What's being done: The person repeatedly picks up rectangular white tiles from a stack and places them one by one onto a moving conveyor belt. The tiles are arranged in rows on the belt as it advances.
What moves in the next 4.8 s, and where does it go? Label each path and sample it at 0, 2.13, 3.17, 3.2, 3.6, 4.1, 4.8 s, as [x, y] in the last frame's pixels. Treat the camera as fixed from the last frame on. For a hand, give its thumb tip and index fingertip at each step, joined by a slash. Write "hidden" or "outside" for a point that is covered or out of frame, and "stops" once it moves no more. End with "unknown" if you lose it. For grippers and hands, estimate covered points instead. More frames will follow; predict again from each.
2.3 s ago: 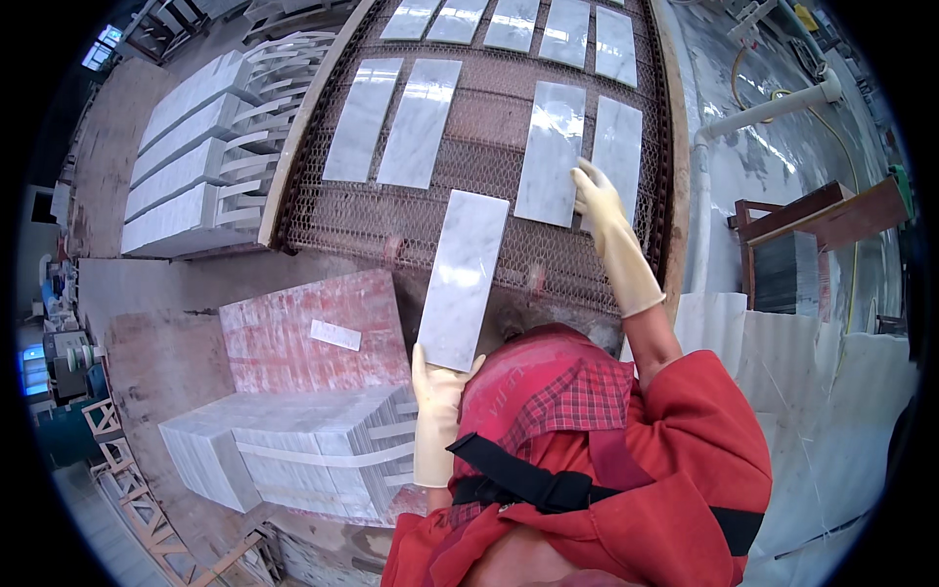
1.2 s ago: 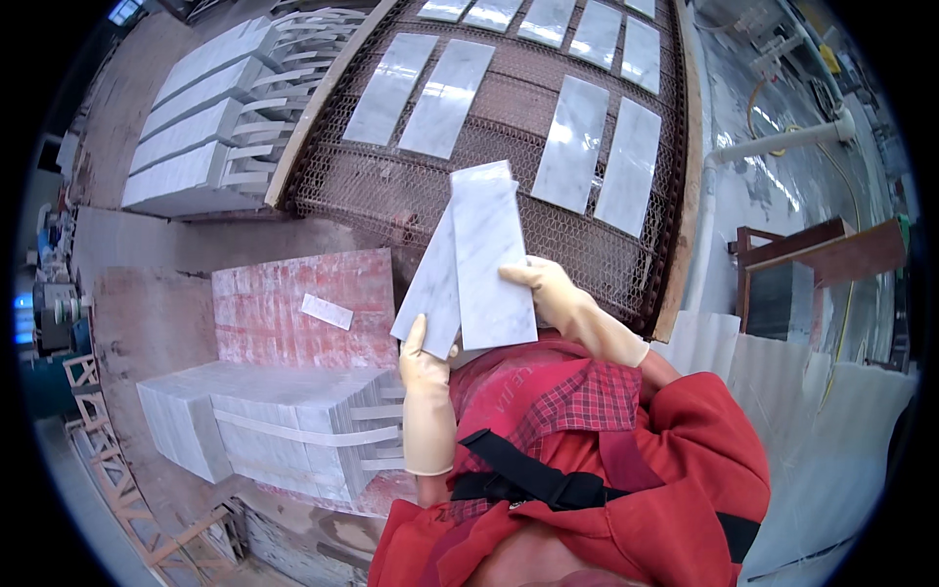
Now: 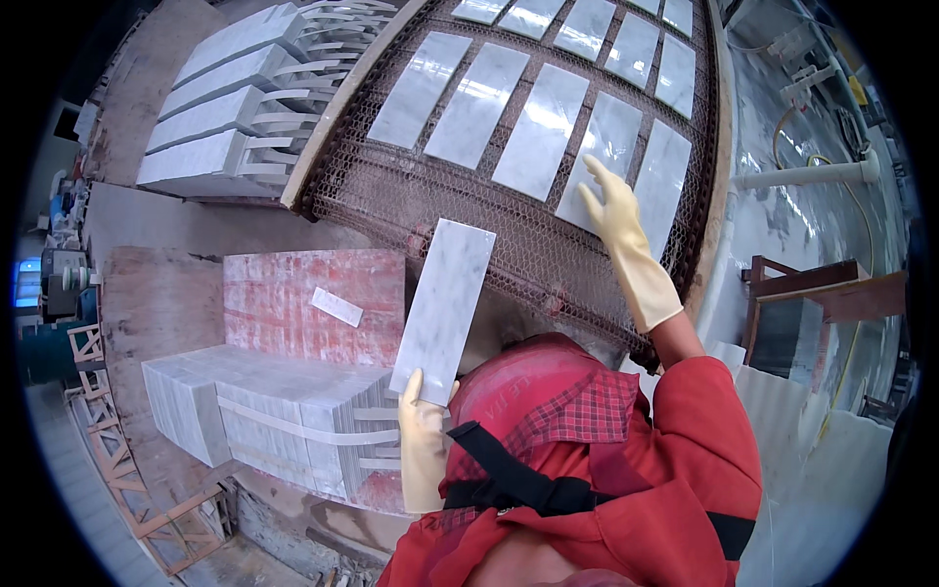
white marble tile: [443, 311] [355, 220] [357, 213] [357, 213] [353, 212] [360, 210] [363, 210]
left hand: [414, 373]/[425, 361] [331, 267]/[337, 258] [332, 270]/[344, 264] stops
right hand: [575, 191]/[590, 160] [535, 303]/[528, 285] [528, 316]/[524, 296] [528, 317]/[525, 297] [525, 322]/[521, 303] [520, 326]/[516, 307] [512, 331]/[507, 311]

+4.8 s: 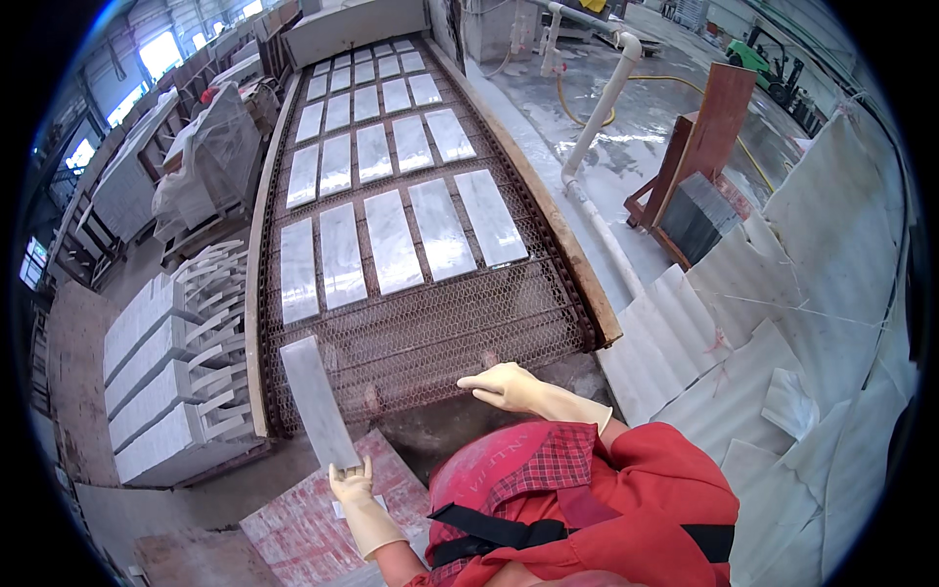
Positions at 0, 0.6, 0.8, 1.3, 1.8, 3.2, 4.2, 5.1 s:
left hand: [327, 463]/[335, 455] [328, 459]/[337, 447] [325, 462]/[334, 452] [318, 470]/[324, 472] [326, 464]/[334, 461] [413, 454]/[420, 448] [450, 503]/[449, 505] [452, 487]/[452, 488]
right hand: [478, 391]/[462, 382] [567, 402]/[559, 390] [589, 399]/[587, 393] [611, 385]/[607, 386] [600, 379]/[597, 382] [572, 387]/[577, 387] [590, 417]/[589, 420] [596, 419]/[595, 422]

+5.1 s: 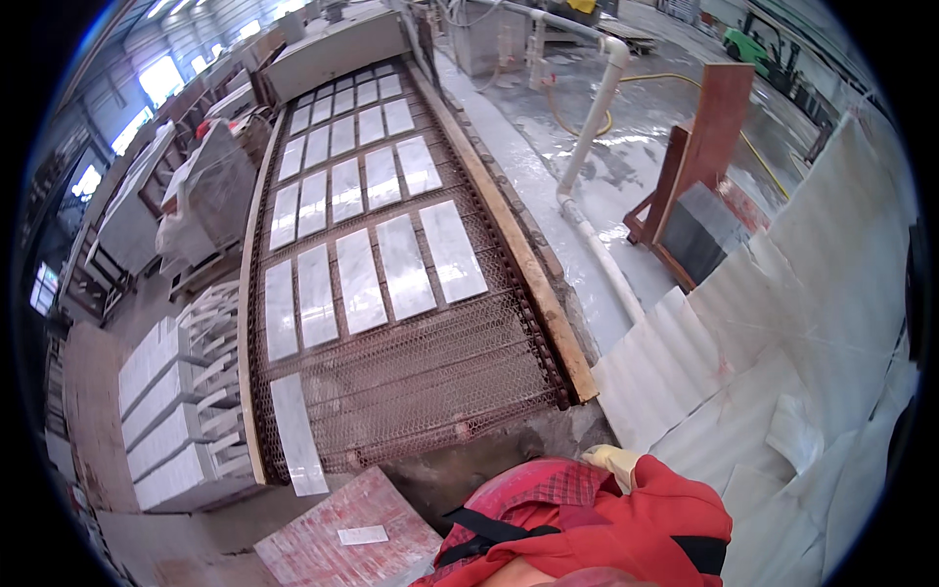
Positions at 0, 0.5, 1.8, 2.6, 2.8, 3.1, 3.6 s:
left hand: [438, 519]/[440, 519] [445, 516]/[448, 516] outside [498, 578]/[497, 576] [485, 556]/[484, 555] [480, 520]/[475, 518] [491, 515]/[487, 515]
right hand: [584, 456]/[584, 458] [589, 436]/[593, 438] [568, 464]/[570, 459] [607, 480]/[603, 474] [619, 463]/[615, 460] [635, 445]/[632, 445] [626, 437]/[621, 437]

